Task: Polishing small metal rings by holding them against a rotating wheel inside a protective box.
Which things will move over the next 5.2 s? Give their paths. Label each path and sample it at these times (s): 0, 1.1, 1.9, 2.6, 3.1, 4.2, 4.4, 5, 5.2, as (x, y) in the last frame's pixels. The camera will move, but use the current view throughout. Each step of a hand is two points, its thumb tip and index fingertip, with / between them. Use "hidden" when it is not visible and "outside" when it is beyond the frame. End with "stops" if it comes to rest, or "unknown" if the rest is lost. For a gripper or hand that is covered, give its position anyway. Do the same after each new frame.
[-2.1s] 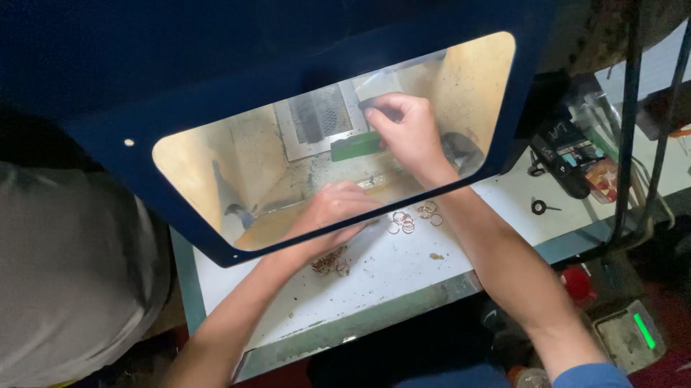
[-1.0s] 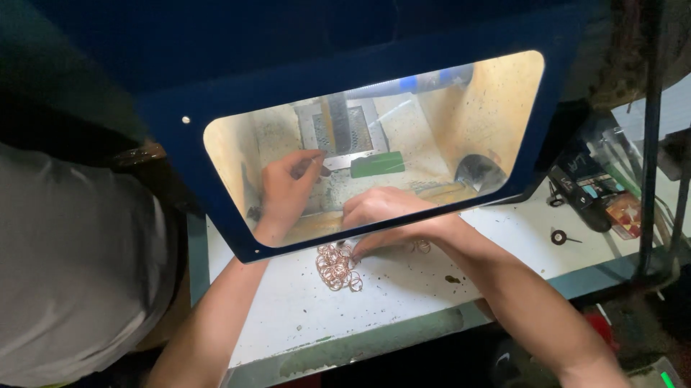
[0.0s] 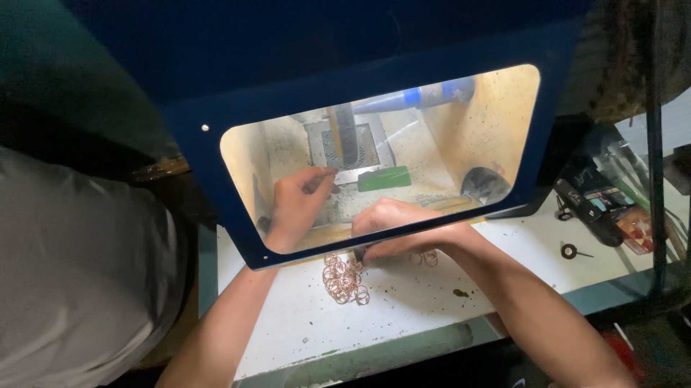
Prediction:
left hand: (332, 178)/(336, 174) (348, 168)/(350, 164) (341, 174)/(337, 164) (347, 181)/(340, 169) (342, 168)/(340, 157) (339, 172)/(340, 167) (346, 175)/(347, 171) (340, 164)/(341, 162) (338, 162)/(338, 156)
right hand: (367, 260)/(362, 258) (346, 173)/(353, 177) (337, 175)/(340, 183) (347, 172)/(347, 170) (349, 169)/(344, 168) (342, 175)/(339, 180) (346, 175)/(341, 173) (346, 168)/(338, 166) (345, 166)/(338, 165)

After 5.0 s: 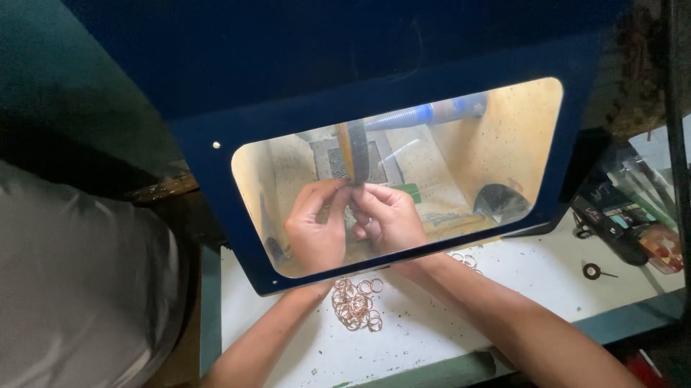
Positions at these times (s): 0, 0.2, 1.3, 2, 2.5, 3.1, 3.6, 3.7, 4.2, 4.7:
left hand: (346, 186)/(348, 183) (344, 184)/(344, 177) (352, 203)/(349, 195) (350, 189)/(342, 180) (358, 197)/(350, 189) (345, 187)/(345, 184) (349, 196)/(342, 188) (353, 195)/(345, 188) (357, 196)/(338, 186) (343, 187)/(330, 177)
right hand: (352, 189)/(344, 188) (351, 187)/(343, 187) (354, 202)/(353, 191) (356, 192)/(350, 182) (362, 195)/(363, 188) (352, 191)/(356, 186) (350, 194)/(350, 192) (353, 196)/(353, 195) (361, 193)/(359, 190) (346, 185)/(348, 187)

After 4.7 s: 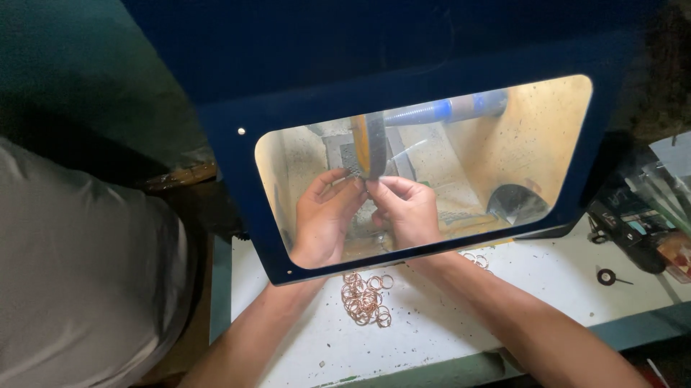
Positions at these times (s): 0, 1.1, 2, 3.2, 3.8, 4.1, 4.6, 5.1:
left hand: (361, 182)/(347, 172) (367, 184)/(353, 176) (370, 194)/(360, 178) (362, 190)/(352, 170) (367, 190)/(360, 182) (367, 183)/(355, 175) (372, 195)/(362, 182) (368, 185)/(353, 172)
right hand: (364, 179)/(365, 182) (376, 186)/(375, 184) (377, 193)/(373, 200) (367, 193)/(364, 183) (381, 191)/(373, 185) (374, 186)/(370, 182) (377, 195)/(373, 185) (375, 186)/(367, 181)

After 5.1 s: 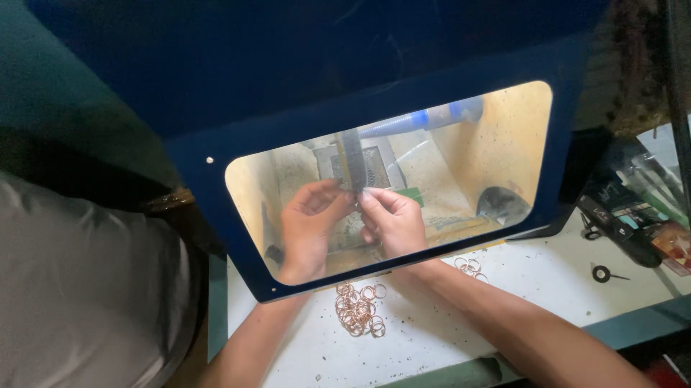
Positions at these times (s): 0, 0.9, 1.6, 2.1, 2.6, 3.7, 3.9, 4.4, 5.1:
left hand: (351, 195)/(337, 183) (354, 200)/(345, 188) (353, 218)/(339, 185) (359, 220)/(346, 197) (357, 205)/(348, 197) (355, 210)/(346, 197) (351, 202)/(351, 195) (349, 195)/(353, 195) (347, 204)/(343, 195)
right hand: (360, 195)/(351, 191) (358, 200)/(351, 194) (355, 215)/(354, 195) (358, 214)/(355, 197) (363, 205)/(354, 199) (353, 212)/(351, 203) (355, 212)/(351, 207) (356, 202)/(354, 206) (347, 211)/(352, 215)

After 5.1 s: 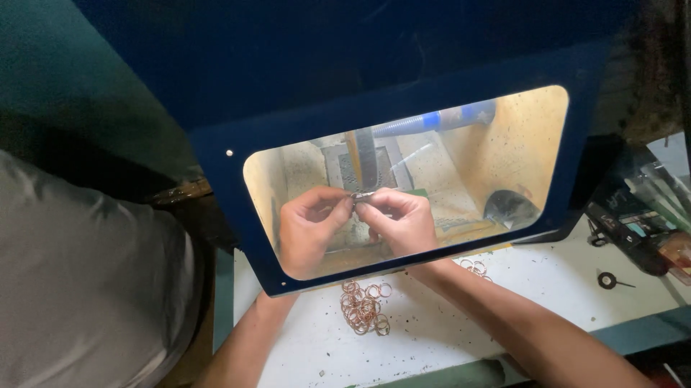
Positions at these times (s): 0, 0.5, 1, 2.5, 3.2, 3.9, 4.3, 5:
left hand: (355, 200)/(351, 191) (354, 201)/(352, 189) (359, 196)/(345, 177) (365, 195)/(348, 170) (354, 198)/(342, 174) (355, 203)/(353, 192) (363, 193)/(349, 174) (360, 209)/(348, 184)
right hand: (355, 206)/(359, 211) (361, 208)/(364, 218) (366, 188)/(366, 194) (366, 190)/(366, 191) (351, 199)/(352, 193) (365, 204)/(360, 200) (369, 192)/(363, 193) (360, 207)/(356, 197)

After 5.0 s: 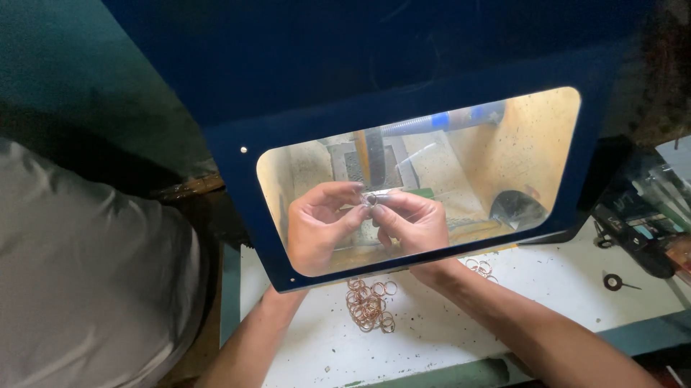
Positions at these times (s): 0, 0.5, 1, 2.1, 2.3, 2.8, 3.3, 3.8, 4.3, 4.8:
left hand: (369, 208)/(357, 183) (373, 199)/(366, 188) (364, 191)/(354, 179) (368, 187)/(356, 188) (370, 185)/(358, 185) (360, 190)/(349, 180) (366, 202)/(364, 193) (363, 196)/(347, 183) (368, 196)/(350, 180) (369, 196)/(353, 184)
right hand: (369, 207)/(365, 197) (379, 203)/(372, 197) (369, 194)/(366, 191) (370, 196)/(369, 192) (366, 192)/(367, 191) (363, 192)/(362, 194) (374, 202)/(370, 201) (373, 196)/(374, 196) (375, 192)/(379, 198) (372, 190)/(378, 201)

